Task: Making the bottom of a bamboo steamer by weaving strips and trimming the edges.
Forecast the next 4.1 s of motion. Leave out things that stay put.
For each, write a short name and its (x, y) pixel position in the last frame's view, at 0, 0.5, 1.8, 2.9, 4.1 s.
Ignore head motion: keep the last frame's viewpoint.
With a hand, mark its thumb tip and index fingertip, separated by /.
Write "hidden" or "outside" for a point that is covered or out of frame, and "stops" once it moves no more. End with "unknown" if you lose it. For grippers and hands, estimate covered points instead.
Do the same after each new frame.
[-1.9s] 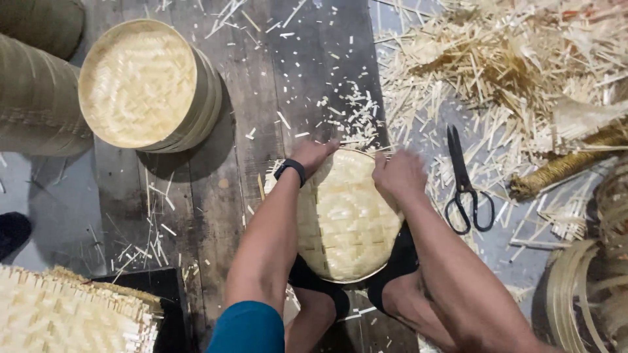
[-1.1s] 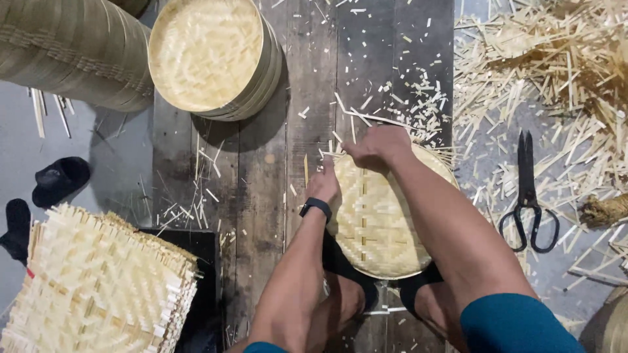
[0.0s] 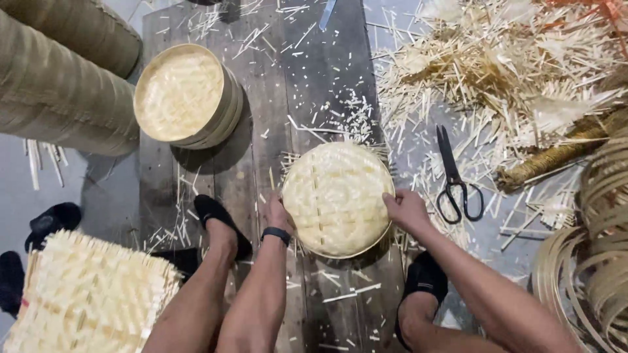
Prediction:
round woven bamboo steamer tray: (338, 200) (331, 193) (343, 191) (343, 211) (354, 217)
round wooden mold: hidden (340, 110) hidden (342, 204) (352, 212)
left hand: (274, 188)/(282, 190) (260, 196)/(272, 198) (284, 167)/(291, 187) (296, 193)/(296, 193) (343, 165)/(334, 147)
right hand: (383, 193)/(391, 198) (392, 193)/(396, 196) (388, 177)/(379, 186) (389, 194)/(392, 187) (379, 186)/(394, 174)

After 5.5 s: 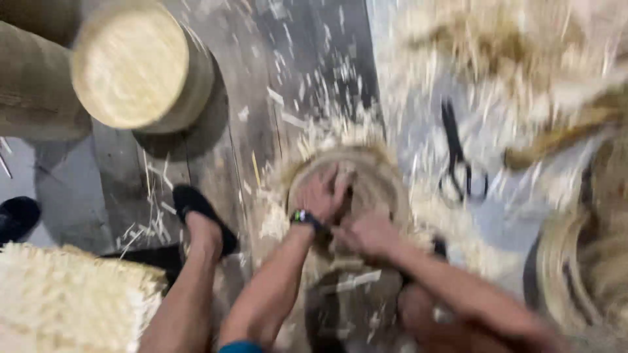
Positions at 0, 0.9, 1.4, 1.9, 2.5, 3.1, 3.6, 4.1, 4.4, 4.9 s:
round woven bamboo steamer tray: (347, 204) (338, 210) (342, 213) (343, 216) (337, 213) (332, 205) stops
round wooden mold: (347, 203) (338, 208) (342, 212) (343, 215) (337, 213) (332, 205) stops
black scissors: (457, 157) (411, 191) (401, 176) (391, 170) (392, 171) (392, 169) (405, 181) (397, 170) (383, 163) (407, 173)
left hand: (343, 182)/(334, 164) (373, 187)/(317, 174) (381, 196)/(325, 172) (381, 217)/(343, 172) (368, 238)/(354, 180) (361, 239)/(360, 190) (381, 198)/(332, 181) (382, 214)/(336, 185) (380, 224)/(339, 187) (373, 239)/(341, 194)
right hand: (339, 239)/(351, 240) (419, 211)/(444, 203) (418, 194)/(438, 182) (412, 192)/(433, 184) (414, 178)/(430, 174) (412, 185)/(428, 180) (423, 197)/(437, 197) (419, 183)/(432, 184) (401, 184)/(421, 172) (418, 189)/(445, 181)

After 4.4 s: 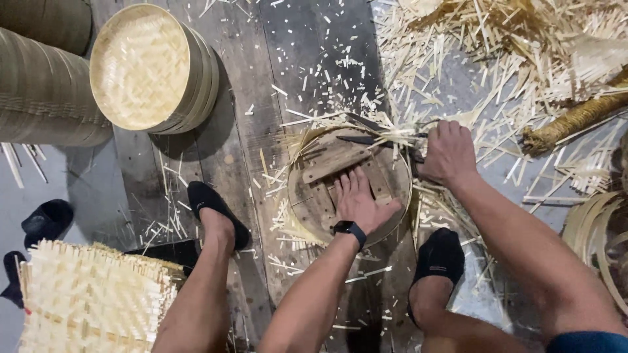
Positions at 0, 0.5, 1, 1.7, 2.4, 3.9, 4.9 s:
black scissors: (400, 139) (427, 148) (421, 147) (393, 141) (407, 148) (407, 149) (398, 148)
left hand: (399, 203)/(355, 166) (391, 219)/(357, 173) (373, 234)/(359, 182) (381, 173)/(326, 156) (371, 216)/(356, 164) (379, 214)/(348, 175) (362, 224)/(357, 193)
right hand: (422, 160)/(445, 147) (441, 165)/(472, 155) (432, 155)/(455, 154) (409, 160)/(437, 151) (433, 159)/(449, 160) (438, 167)/(445, 159) (420, 164)/(438, 146)

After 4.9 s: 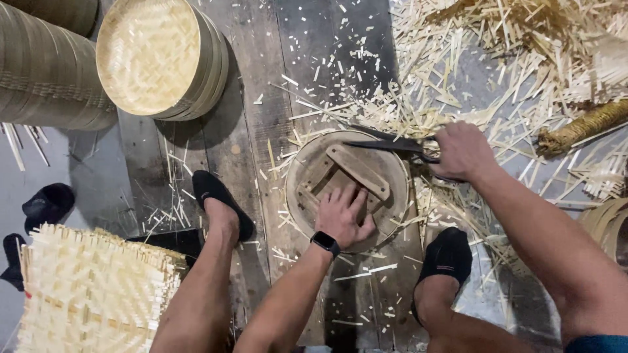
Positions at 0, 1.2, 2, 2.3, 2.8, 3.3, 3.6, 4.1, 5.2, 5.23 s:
round woven bamboo steamer tray: (347, 191) (364, 199) (362, 197) (350, 198) (348, 193) (358, 174) (347, 172) (337, 164) (347, 176) (347, 178)
round wooden mold: (347, 191) (360, 200) (359, 198) (351, 198) (355, 188) (362, 169) (354, 163) (379, 144) hidden hidden
black scissors: (407, 145) (478, 137) (482, 145) stops
left hand: (368, 222)/(364, 191) (360, 133)/(357, 134) (323, 150)/(316, 156) (303, 167)/(300, 166) (304, 215)/(306, 219) (353, 229)/(347, 233) (336, 216)/(340, 215) (351, 218)/(309, 175) (300, 137)/(287, 125) (306, 140)/(285, 124)
right hand: (428, 162)/(447, 145) (474, 174)/(503, 152) (416, 206)/(424, 200) (409, 213)/(416, 204) (408, 212)/(414, 207) (416, 202)/(420, 205) (368, 195)/(384, 164) (364, 184)/(367, 159) (425, 233)/(423, 227) (423, 236)/(422, 230)

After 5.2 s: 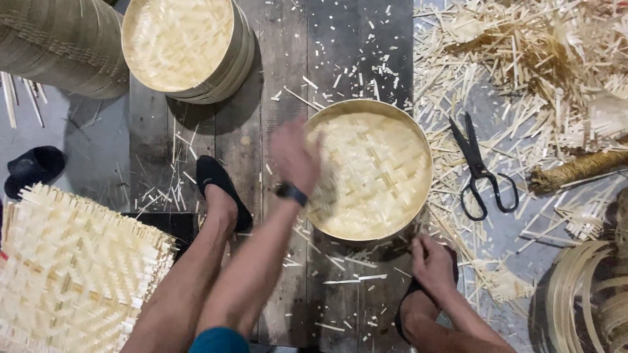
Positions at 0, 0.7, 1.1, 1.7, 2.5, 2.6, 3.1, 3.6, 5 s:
round woven bamboo steamer tray: (363, 170) (204, 36) (157, 31) (154, 40) stops
round wooden mold: hidden (369, 183) (369, 183) (372, 180) (354, 172) stops
square woven bamboo mat: (80, 279) (80, 279) (80, 279) (80, 279) (73, 288) (68, 269) (81, 254) outside (389, 183)
square woven bamboo mat: hidden hidden hidden hidden hidden hidden (90, 268) (97, 245) (97, 245)
left hand: (321, 133)/(304, 116) (242, 119)/(252, 103) (202, 85)/(209, 71) (178, 247)/(120, 208) (140, 303)/(121, 288) (114, 301)/(104, 290) (167, 274)/(130, 259) outside (367, 238)/(370, 232)
right hand: (415, 243)/(413, 237) (408, 241)/(411, 239) (412, 242)/(416, 237) (414, 213)/(403, 234) (401, 228)/(390, 238) (402, 228)/(391, 237) (402, 232)/(393, 238) (411, 225)/(403, 229) (352, 208)/(350, 176)

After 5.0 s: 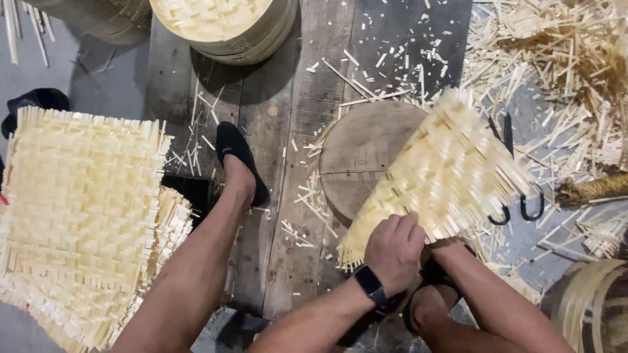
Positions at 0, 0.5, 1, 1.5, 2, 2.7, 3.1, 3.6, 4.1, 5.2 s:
square woven bamboo mat: (437, 181) (393, 163) (385, 152) (387, 156) (394, 168) stops
thin bamboo hoop: hidden hidden hidden outside outside (465, 210) (469, 213) (443, 188) (409, 161) (391, 164)
left hand: (407, 236)/(411, 230) (325, 168)/(313, 164) (329, 158)/(313, 154) (336, 160)/(316, 147) (403, 123)/(419, 120) (376, 149)/(381, 172) (365, 142)/(368, 171) (341, 139)/(353, 149) (315, 131)/(326, 145) (324, 161)/(318, 157)
right hand: (384, 201)/(389, 167) (405, 201)/(416, 167) outside outside (615, 326)/(603, 295) (427, 151)/(467, 119) (427, 128)/(478, 146) (515, 98)/(525, 127) (521, 134)/(491, 141) (465, 160)/(470, 152)

